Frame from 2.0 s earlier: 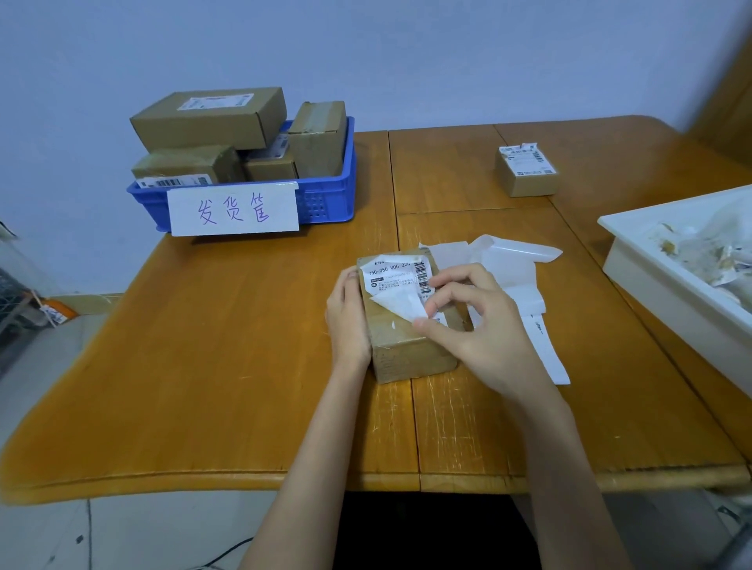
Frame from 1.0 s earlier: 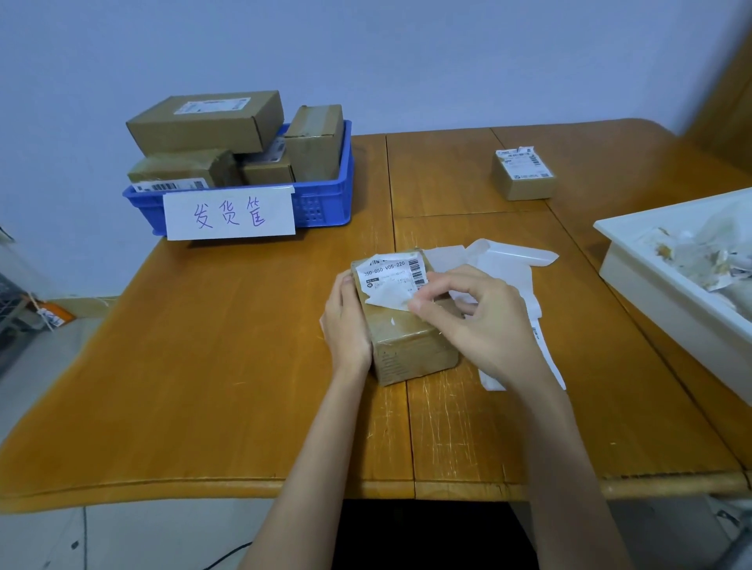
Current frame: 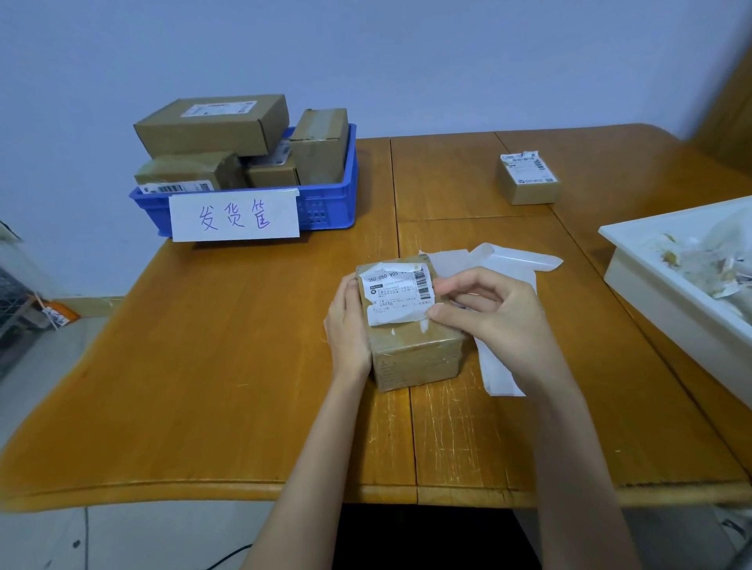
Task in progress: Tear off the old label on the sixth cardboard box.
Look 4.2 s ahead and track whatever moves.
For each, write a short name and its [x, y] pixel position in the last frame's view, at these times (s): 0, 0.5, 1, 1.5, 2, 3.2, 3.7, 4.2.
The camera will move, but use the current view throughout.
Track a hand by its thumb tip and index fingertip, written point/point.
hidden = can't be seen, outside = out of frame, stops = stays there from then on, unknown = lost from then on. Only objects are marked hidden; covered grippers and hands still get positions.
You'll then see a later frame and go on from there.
crumpled old shipping label: [398, 293] [400, 293] [401, 291] [406, 286] [410, 281] [400, 289] stops
right hand: [426, 310]/[435, 290] [399, 319]/[407, 302] [421, 284]/[423, 289] [398, 293]/[413, 304] [424, 287]/[433, 294] [424, 287]/[434, 275] [430, 289]/[423, 292] [431, 289]/[422, 296]

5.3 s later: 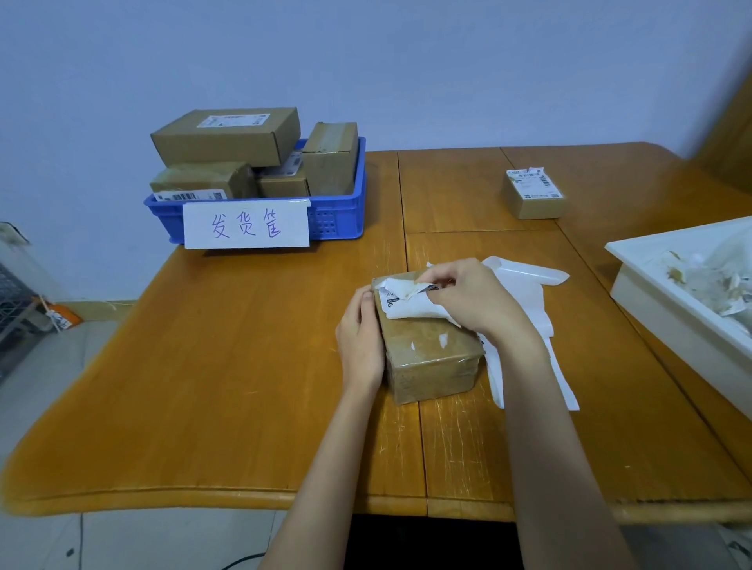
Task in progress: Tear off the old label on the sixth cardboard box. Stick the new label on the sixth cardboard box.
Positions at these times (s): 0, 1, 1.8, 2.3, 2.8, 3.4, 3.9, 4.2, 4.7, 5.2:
taped brown cardboard box: [427, 338] [423, 339] [423, 336] [389, 334] stops
crumpled old shipping label: [410, 300] [437, 286] [431, 270] [615, 234] outside outside outside stops
flat new shipping label: hidden hidden hidden hidden hidden hidden hidden hidden [516, 361] [542, 298]
folded strip of labels on white backing paper: [552, 364] [552, 364] [552, 364] [552, 364] [552, 364] [552, 364] [552, 364] [552, 364] [530, 373] [562, 314]
left hand: [364, 295]/[390, 289] [364, 294]/[391, 296] [368, 289]/[369, 270] [534, 201]/[562, 205] outside outside [710, 341]/[725, 363] [561, 306]/[571, 305] [493, 300]/[493, 291] [513, 276]/[496, 295]
right hand: [423, 292]/[407, 291] [441, 302]/[432, 300] [447, 285]/[437, 280] [618, 266]/[601, 261] outside outside outside [595, 297]/[591, 302] [529, 355]/[532, 328] [576, 305]/[569, 297]

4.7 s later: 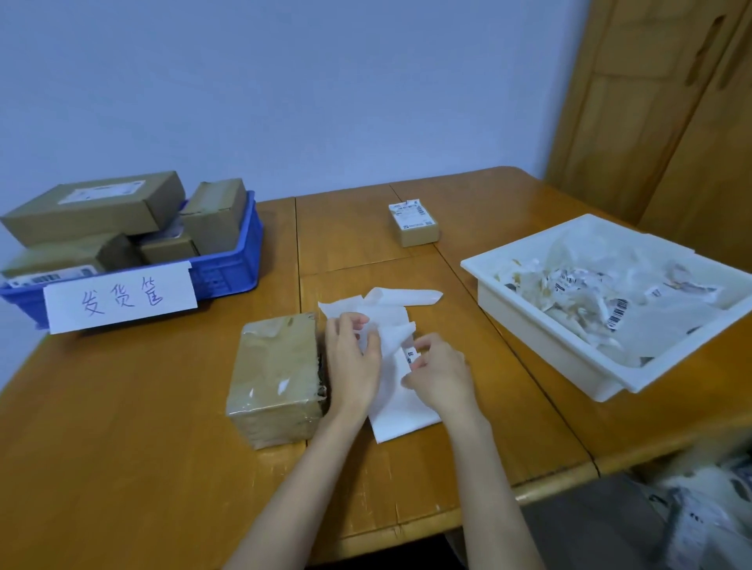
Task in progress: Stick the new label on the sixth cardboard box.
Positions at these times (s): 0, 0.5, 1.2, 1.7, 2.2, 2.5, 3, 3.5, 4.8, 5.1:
flat new shipping label: [399, 382] [404, 321] [395, 329] [412, 329] [410, 326] [426, 318] [449, 318] [465, 323] [411, 274] [409, 272]
folded strip of labels on white backing paper: [399, 394] [406, 336] [392, 364] [394, 367] [399, 370] [397, 362] [396, 334] [393, 327] [478, 324] [478, 324]
left hand: [370, 329]/[370, 321] [376, 306]/[366, 325] [390, 327]/[395, 314] [401, 325]/[402, 312] [391, 335]/[389, 317] [374, 339]/[402, 325] [380, 332]/[375, 314] [390, 332]/[362, 318] [405, 301]/[413, 301] [395, 295]/[396, 290]
right hand: [410, 374]/[410, 348] [433, 322]/[424, 317] [389, 323]/[401, 316] [398, 320]/[406, 313] [436, 310]/[430, 315] [471, 304]/[462, 310] [503, 307]/[488, 311] [525, 317]/[506, 318] [400, 316]/[406, 309] [441, 295]/[427, 319]

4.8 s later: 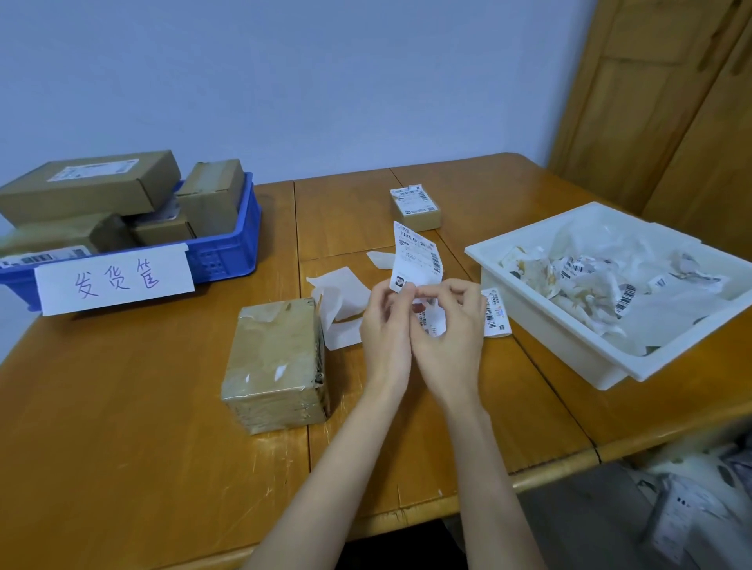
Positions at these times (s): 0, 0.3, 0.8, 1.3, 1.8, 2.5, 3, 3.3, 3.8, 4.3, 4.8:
flat new shipping label: [416, 259] [414, 256] [414, 283] [393, 258] [284, 281] [277, 319] [267, 342] [267, 347] [265, 351] [266, 358] [280, 355]
left hand: [409, 286]/[417, 287] [399, 280]/[400, 275] [394, 281]/[398, 289] [363, 276]/[370, 295] [241, 287]/[240, 321] [246, 329]/[256, 355] [232, 357]/[228, 395] [234, 363]/[230, 395] [233, 369]/[232, 399] [234, 373]/[217, 404] [252, 340]/[252, 317]
right hand: [405, 302]/[411, 295] [447, 281]/[431, 305] [436, 286]/[437, 298] [414, 277]/[413, 298] [308, 296]/[316, 328] [305, 306]/[306, 333] [296, 336]/[299, 357] [298, 340]/[303, 359] [295, 343]/[301, 360] [283, 351]/[309, 366] [285, 347]/[334, 349]

